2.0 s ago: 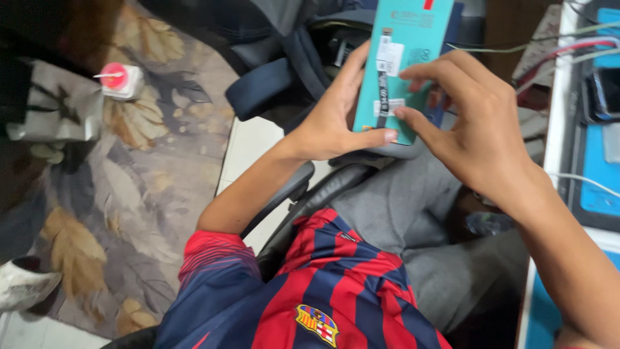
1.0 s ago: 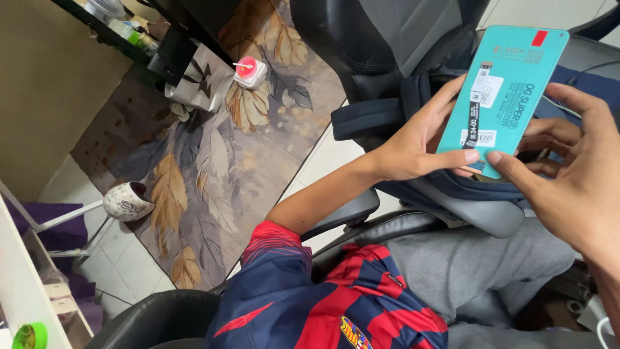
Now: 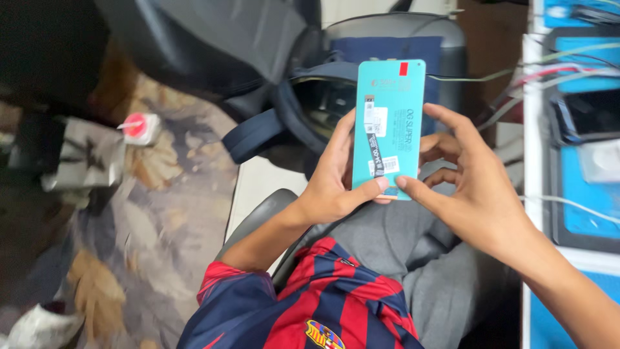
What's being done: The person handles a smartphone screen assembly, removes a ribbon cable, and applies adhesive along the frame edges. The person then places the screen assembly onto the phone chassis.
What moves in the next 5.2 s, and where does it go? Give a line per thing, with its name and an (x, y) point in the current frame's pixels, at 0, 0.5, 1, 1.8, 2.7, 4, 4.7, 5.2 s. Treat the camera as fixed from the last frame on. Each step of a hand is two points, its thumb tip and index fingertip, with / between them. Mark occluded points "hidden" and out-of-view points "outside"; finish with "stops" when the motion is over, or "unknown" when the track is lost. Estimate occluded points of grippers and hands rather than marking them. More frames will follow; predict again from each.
teal replacement screen assembly: (388, 130) (524, 169) outside outside (518, 148) (344, 123) (354, 123) (399, 120)
left hand: (383, 182)/(369, 103) (498, 216)/(514, 136) (609, 314)/outside outside (475, 215)/(489, 124) (346, 184)/(320, 108) (354, 185)/(330, 109) (394, 179)/(377, 103)
right hand: (402, 185)/(424, 108) (516, 227)/(581, 161) outside outside (506, 218)/(549, 151) (364, 175)/(369, 109) (371, 174)/(373, 106) (410, 172)/(427, 112)

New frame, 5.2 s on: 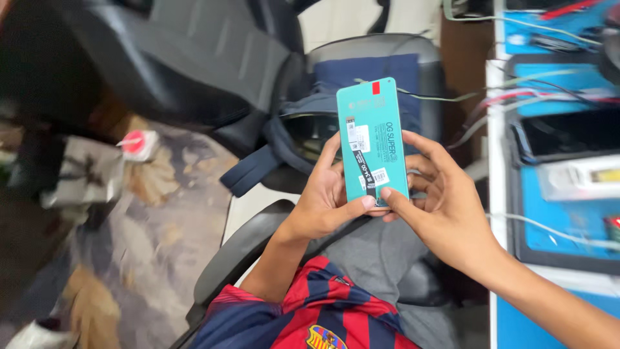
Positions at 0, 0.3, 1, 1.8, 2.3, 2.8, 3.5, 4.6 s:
teal replacement screen assembly: (373, 143) (463, 157) outside outside outside outside outside outside
left hand: (371, 201)/(352, 126) (444, 210)/(444, 131) (592, 319)/outside outside outside outside outside outside
right hand: (385, 194)/(400, 135) (465, 206)/(495, 152) outside outside outside outside outside outside

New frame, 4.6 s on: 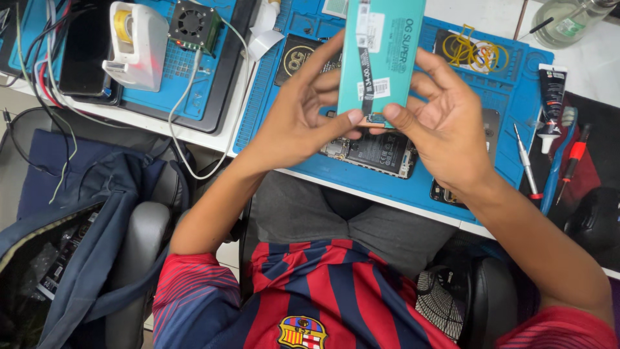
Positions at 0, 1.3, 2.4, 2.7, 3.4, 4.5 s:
teal replacement screen assembly: (380, 50) (415, 51) (412, 49) (414, 49) (403, 59) (395, 55)
left hand: (353, 115)/(343, 35) (376, 100)/(377, 46) (377, 103)/(378, 46) (376, 103)/(378, 49) (363, 96)/(368, 44) (383, 132)/(354, 36)
right hand: (386, 108)/(396, 49) (399, 109)/(443, 36) (407, 112)/(402, 104) (399, 121)/(399, 106) (417, 114)/(454, 42) (397, 119)/(432, 57)

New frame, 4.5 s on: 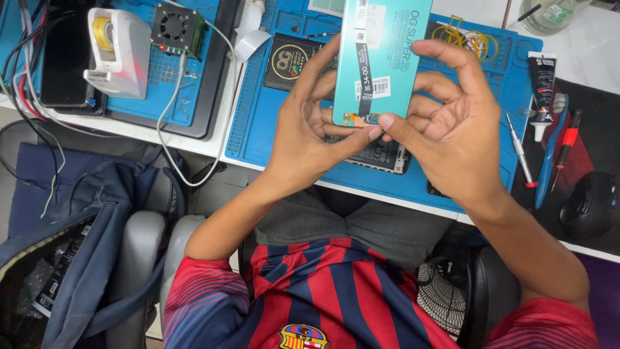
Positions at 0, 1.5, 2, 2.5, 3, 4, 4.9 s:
teal replacement screen assembly: (380, 52) (384, 29) (333, 60) (329, 60) (342, 54) (341, 69) (341, 69)
open phone chassis: (364, 150) (364, 150) (364, 150) (352, 138) (359, 133) (360, 140) (325, 136)
left hand: (373, 132)/(336, 33) (338, 90)/(318, 17) (317, 159)/(322, 82) (317, 155)/(324, 80) (326, 153)/(327, 78) (314, 147)/(328, 83) (285, 155)/(272, 88)
right hand: (386, 118)/(419, 52) (414, 13)/(403, 14) (353, 48)/(344, 38) (346, 51)/(347, 36) (364, 50)/(362, 37) (368, 64)/(367, 54) (351, 101)/(339, 119)

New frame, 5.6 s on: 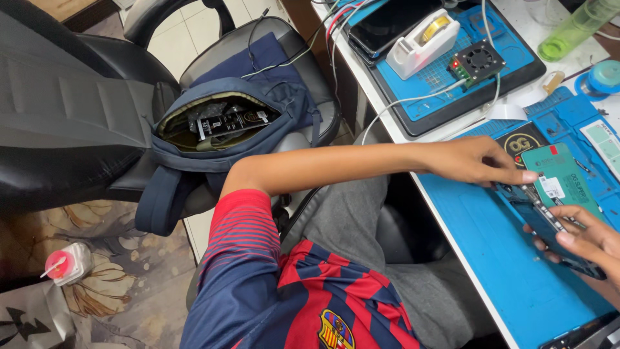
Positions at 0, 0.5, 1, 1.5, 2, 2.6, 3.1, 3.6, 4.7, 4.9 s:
open phone chassis: (547, 228) (523, 240) (540, 239) (546, 239) (547, 242) (533, 253) stops
left hand: (525, 182)/(510, 196) (478, 227)/(531, 195) (490, 221)/(555, 201) (499, 223)/(554, 228) (519, 239)/(561, 239) (523, 255)/(564, 237) (539, 254)/(581, 241) (529, 245)/(601, 221) (526, 268)/(554, 263) (522, 266)/(550, 259)
right hand: (558, 232)/(543, 218) (510, 270)/(544, 232) (527, 269)/(565, 234) (526, 271)/(564, 240) (537, 274)/(564, 250) (533, 280)/(564, 267) outside outside unknown

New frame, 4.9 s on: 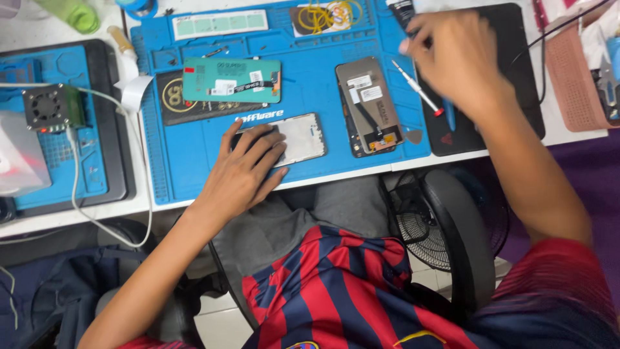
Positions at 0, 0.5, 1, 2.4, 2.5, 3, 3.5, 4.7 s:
black adhesive tube: (404, 16) (362, 24) (286, 110) (315, 119) (316, 119) (311, 116) (309, 128) (326, 125)
small white tube cap: (401, 60) (328, 96) (208, 144) (200, 151) (202, 157) (204, 162) hidden (180, 163)
left hand: (285, 170)/(283, 145) (216, 159)/(195, 129) (217, 149)/(202, 137) (206, 156)/(192, 150) (209, 160)/(195, 155) (215, 161)/(198, 149) (238, 165)/(227, 144) (103, 137)/(109, 132)
right hand: (406, 50)/(417, 36) (346, 61)/(355, 20) (244, 127)/(251, 106) (299, 118)/(297, 109) (301, 115)/(298, 109) (299, 121)/(293, 115) (280, 136)/(282, 113) (299, 126)/(294, 115)

